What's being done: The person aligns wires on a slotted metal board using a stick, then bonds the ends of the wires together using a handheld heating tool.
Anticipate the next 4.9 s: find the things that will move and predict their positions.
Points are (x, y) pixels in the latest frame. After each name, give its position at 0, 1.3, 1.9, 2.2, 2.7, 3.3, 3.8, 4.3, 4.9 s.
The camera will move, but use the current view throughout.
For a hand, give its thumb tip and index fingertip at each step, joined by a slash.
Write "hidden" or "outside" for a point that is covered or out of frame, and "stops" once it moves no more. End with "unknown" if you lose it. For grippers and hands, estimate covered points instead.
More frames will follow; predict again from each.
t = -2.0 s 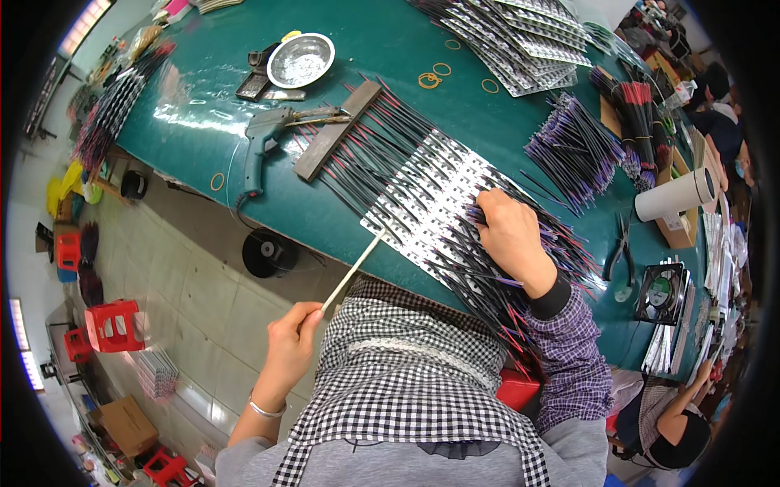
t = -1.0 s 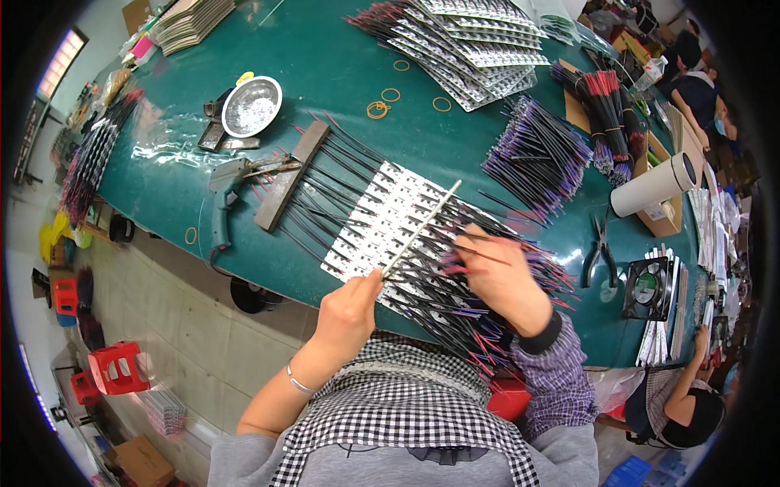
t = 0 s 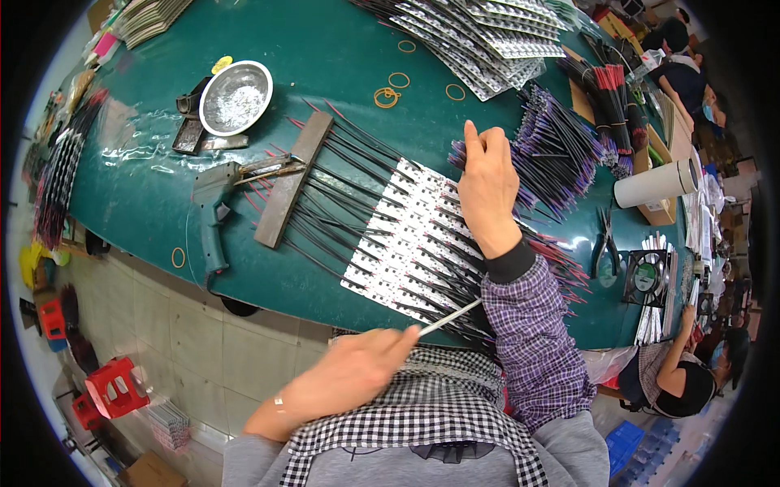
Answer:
thin white stick: (433, 326) (333, 204) stops
dark green soldering gun: (219, 183) (200, 199) (363, 241) (392, 232) (399, 229) (381, 230) (397, 231) (389, 228) (349, 235)
handful of black wires with purple tips: (494, 158) (489, 213) (488, 212) (486, 212) (486, 213) (485, 213) (486, 214) (484, 213) (489, 217)
left hand: (385, 362)/(415, 325) (202, 250)/(189, 236) (375, 281)/(361, 254) (400, 273)/(387, 256) (404, 268)/(389, 260) (392, 269)/(379, 251) (402, 271)/(390, 259) (402, 271)/(389, 260) (365, 278)/(348, 246)
right hand: (474, 154)/(475, 131) (464, 210)/(455, 187) (461, 208)/(456, 189) (460, 208)/(455, 189) (458, 208)/(453, 189) (458, 207)/(454, 189) (458, 209)/(453, 191) (455, 208)/(451, 192) (480, 223)/(456, 164)

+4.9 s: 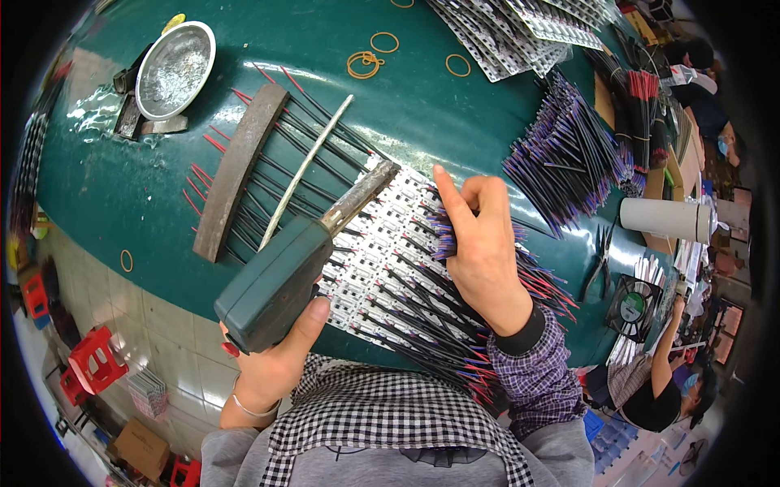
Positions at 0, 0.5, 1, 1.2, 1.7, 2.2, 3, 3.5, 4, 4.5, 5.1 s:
dark green soldering gun: (299, 253) (313, 259) (327, 265) (335, 264) (348, 266) (332, 269) (349, 271) (313, 268) (338, 270) (349, 266) (322, 270)
left hand: (318, 305)/(299, 264) (327, 313)/(309, 274) (339, 312)/(325, 290) (345, 311)/(334, 289) (348, 308)/(341, 293) (340, 312)/(333, 295) (348, 312)/(337, 306) (326, 319)/(314, 295) (343, 315)/(335, 300) (349, 309)/(342, 295) (328, 323)/(316, 290)
right hand: (464, 234)/(445, 165) (454, 240)/(435, 197) (454, 232)/(434, 197) (447, 231)/(435, 202) (433, 230)/(430, 205) (433, 226)/(430, 206) (433, 233)/(430, 208) (432, 232)/(427, 209) (449, 244)/(428, 206) (433, 235)/(428, 209) (432, 237)/(427, 208)

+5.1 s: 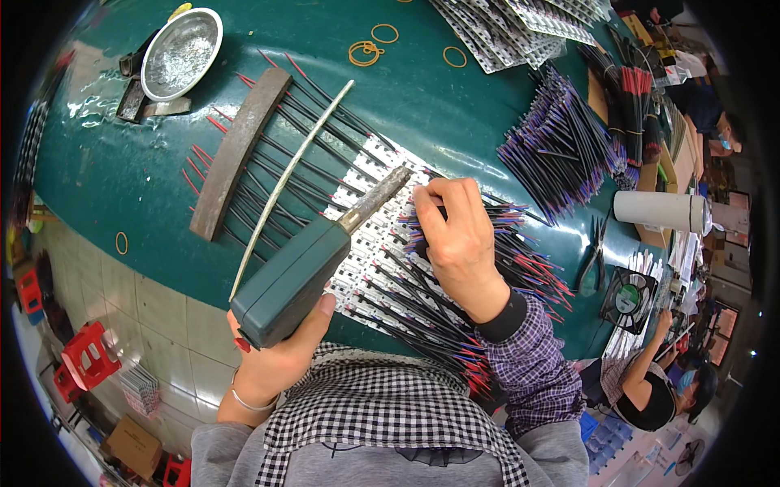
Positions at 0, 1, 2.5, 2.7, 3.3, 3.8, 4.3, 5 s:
dark green soldering gun: (317, 251) (303, 253) (332, 260) (322, 262) (334, 264) (313, 270) (296, 265) (313, 269)
handful of black wires with purple tips: (459, 225) (462, 234) (454, 236) (453, 236) (453, 237) (452, 237) (460, 243) (452, 247)
left hand: (322, 305)/(310, 270) (313, 304)/(298, 265) (332, 302)/(325, 290) (326, 305)/(318, 289) (334, 306)/(325, 293) (321, 314)/(313, 299) (313, 310)/(299, 287) (322, 313)/(312, 297)
right hand: (426, 220)/(422, 191) (439, 229)/(424, 191) (419, 222)/(417, 204) (420, 222)/(418, 205) (418, 227)/(415, 207) (417, 229)/(415, 207) (440, 232)/(439, 182) (420, 240)/(412, 215)

